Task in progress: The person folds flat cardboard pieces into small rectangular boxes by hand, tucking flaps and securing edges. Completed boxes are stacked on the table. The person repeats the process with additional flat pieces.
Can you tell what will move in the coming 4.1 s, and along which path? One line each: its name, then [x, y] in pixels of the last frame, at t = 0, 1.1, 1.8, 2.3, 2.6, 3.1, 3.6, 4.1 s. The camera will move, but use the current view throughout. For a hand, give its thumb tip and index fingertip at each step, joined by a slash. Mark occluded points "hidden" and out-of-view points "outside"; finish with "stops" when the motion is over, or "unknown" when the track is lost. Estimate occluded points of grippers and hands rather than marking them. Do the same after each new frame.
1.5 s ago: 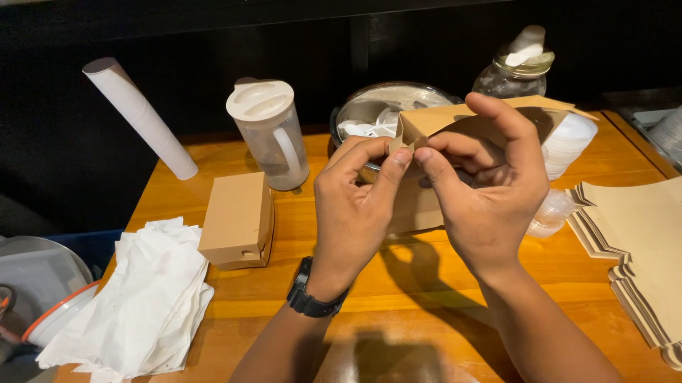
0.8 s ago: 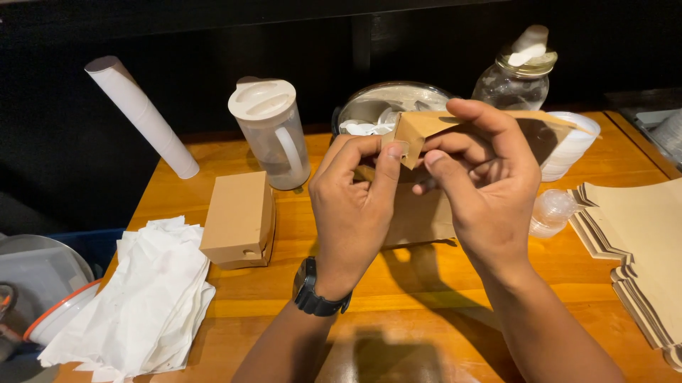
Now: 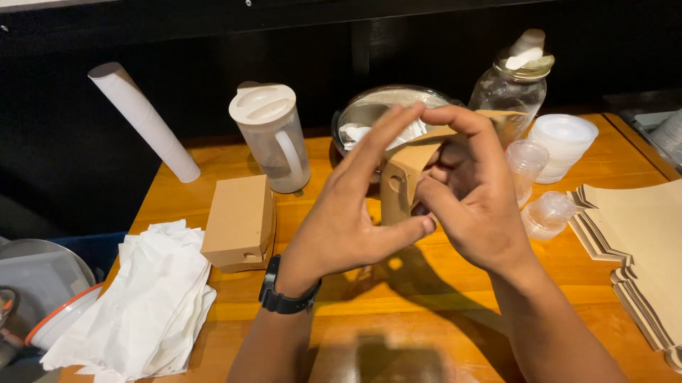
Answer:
brown cardboard takeout box: [410, 176] [419, 203] [435, 190] [420, 206] [434, 213] [403, 167] [413, 202] [407, 195]
left hand: [432, 221]/[420, 109] [337, 155]/[367, 130] [418, 178]/[380, 121] [397, 165]/[347, 160] [416, 169]/[413, 148] [417, 169]/[403, 165] [413, 163]/[413, 166] [416, 164]/[415, 173]
right hand: [424, 179]/[426, 118] [533, 141]/[520, 132] [454, 145]/[467, 133] [444, 168]/[482, 117] [452, 159]/[488, 128] [432, 158]/[456, 134] [425, 157]/[438, 144] [429, 153]/[451, 135]

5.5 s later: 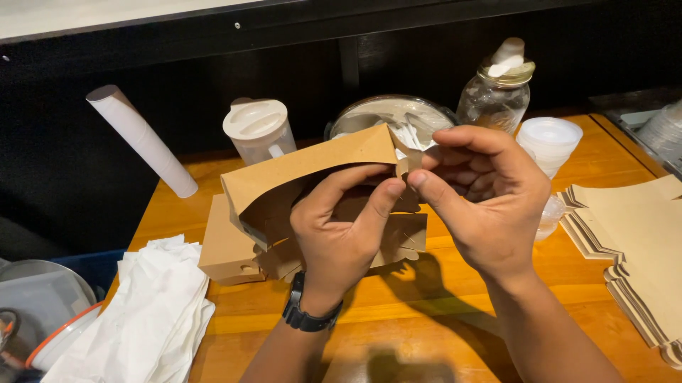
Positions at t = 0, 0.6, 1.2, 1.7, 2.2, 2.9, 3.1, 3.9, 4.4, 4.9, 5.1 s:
brown cardboard takeout box: [320, 186] [338, 177] [299, 197] [318, 166] [321, 171] [339, 166] [354, 182] [410, 207] [423, 144] [374, 188] [366, 187]
left hand: [397, 183]/[388, 170] [385, 189]/[387, 181] [365, 216]/[354, 219] [358, 181]/[345, 178] [383, 180]/[379, 182] [366, 174]/[351, 178] [337, 159]/[331, 152] [437, 249]/[425, 182] [438, 208]/[446, 182] [423, 189]/[406, 161] [426, 193]/[427, 179]
right hand: [411, 173]/[441, 139] [437, 178]/[440, 178] [394, 197]/[404, 189] [387, 205]/[395, 188] [409, 181]/[407, 176] [378, 196]/[370, 175] [415, 195]/[390, 186] [432, 225]/[432, 193] [478, 162]/[499, 136] [460, 179]/[425, 166] [441, 178]/[430, 167]

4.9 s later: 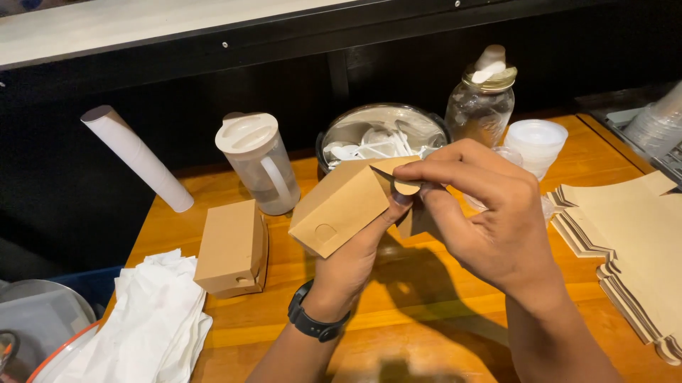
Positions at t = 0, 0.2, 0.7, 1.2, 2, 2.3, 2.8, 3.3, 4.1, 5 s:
brown cardboard takeout box: [357, 197] [349, 197] [361, 197] [366, 199] [348, 192] [341, 195] [329, 193] [318, 193] [332, 185] [333, 178]
left hand: [404, 197]/[387, 170] [406, 200]/[407, 187] [398, 195]/[384, 191] [398, 199]/[392, 191] [399, 204]/[381, 188] [372, 185]/[365, 179] [370, 186]/[371, 188] [359, 183]/[358, 169] [318, 171]/[315, 151] [365, 192]/[353, 156]
right hand: [437, 186]/[402, 174] [420, 185]/[408, 175] [421, 171]/[443, 149] [423, 178]/[444, 135] [410, 178]/[431, 141] [420, 246]/[415, 231] [404, 191]/[429, 206] [392, 197]/[402, 192] [405, 305]/[400, 125] [408, 213]/[399, 188]

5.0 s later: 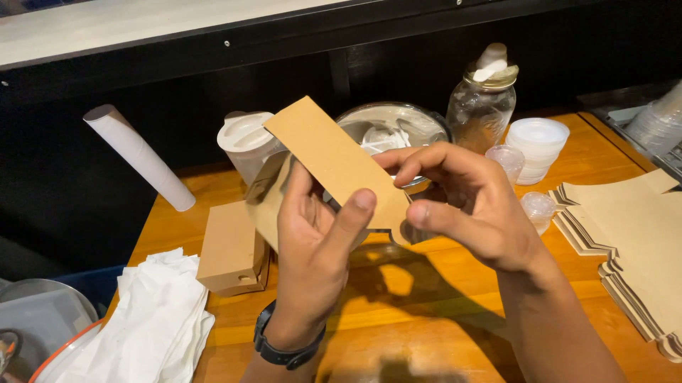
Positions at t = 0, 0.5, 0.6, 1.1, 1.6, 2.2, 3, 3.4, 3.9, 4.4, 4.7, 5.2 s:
brown cardboard takeout box: [336, 176] [340, 174] [340, 169] [357, 200] [340, 196] [374, 216] [385, 195] [395, 215] [399, 219] [400, 241] [388, 188] [387, 190]
left hand: [368, 189]/[356, 154] [338, 181]/[326, 137] [322, 172]/[342, 148] [364, 199]/[343, 171] [423, 238]/[381, 185] [411, 225]/[405, 194] [389, 193]/[388, 184] [391, 189]/[394, 171] [404, 198]/[405, 184] [401, 196]/[403, 188] [394, 192]/[394, 170] [407, 199]/[399, 167]
right hand: [411, 210]/[402, 186] [382, 206]/[377, 155] [385, 196]/[376, 162] [382, 223]/[369, 184] [422, 204]/[407, 146] [410, 194]/[402, 172] [437, 198]/[414, 187] [412, 185]/[421, 156] [416, 173]/[432, 148] [417, 177]/[431, 136] [418, 175]/[465, 119] [409, 176]/[452, 132]

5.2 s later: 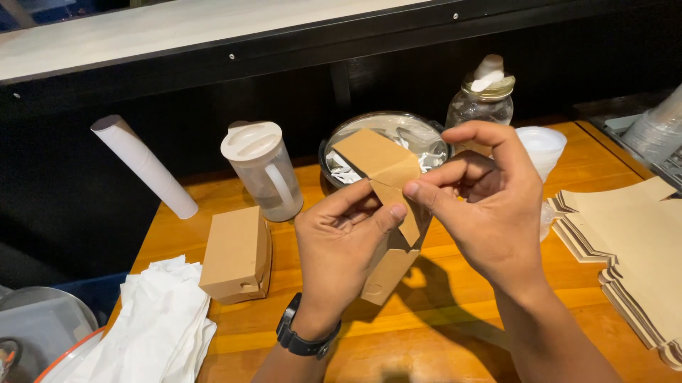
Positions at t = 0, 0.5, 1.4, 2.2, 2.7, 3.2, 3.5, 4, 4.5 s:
brown cardboard takeout box: [386, 197] [365, 198] [359, 210] [356, 219] [358, 220] [364, 219] [370, 213] stops
left hand: [404, 205]/[397, 175] [338, 177]/[334, 169] [339, 192]/[323, 178] [334, 194]/[319, 180] [353, 200]/[332, 179] [358, 195]/[346, 191] [367, 199]/[353, 191] [362, 196]/[343, 191] [371, 201]/[352, 192]
right hand: [407, 183]/[448, 140] [400, 209]/[395, 146] [455, 226]/[416, 197] [446, 233]/[425, 203] [398, 223]/[402, 212] [391, 203]/[417, 208] [399, 191]/[424, 199] [397, 193]/[409, 185] [400, 190]/[409, 190]

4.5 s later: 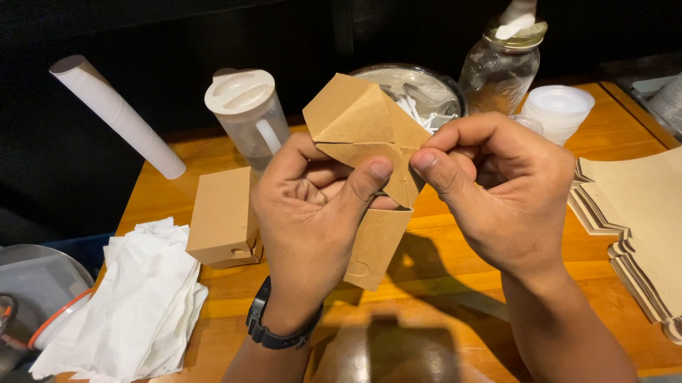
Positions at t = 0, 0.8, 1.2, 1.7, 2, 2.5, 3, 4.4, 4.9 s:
brown cardboard takeout box: [382, 176] [378, 136] [419, 110] [417, 96] [411, 95] [418, 92] [442, 112] [206, 198] [206, 203]
left hand: [382, 164]/[357, 151] [395, 210]/[429, 225] [270, 150]/[163, 89] [367, 160]/[331, 75] [399, 170]/[345, 76] [427, 183]/[366, 82] [414, 202]/[394, 87] [226, 198]/[186, 203] [404, 245]/[379, 258]
right hand: [417, 151]/[428, 151] [490, 120]/[433, 67] [534, 97]/[487, 41] [484, 117]/[513, 23] [463, 125]/[502, 27] [449, 124]/[500, 30] [515, 129]/[455, 73] [372, 283]/[364, 272] [612, 269]/[665, 232]

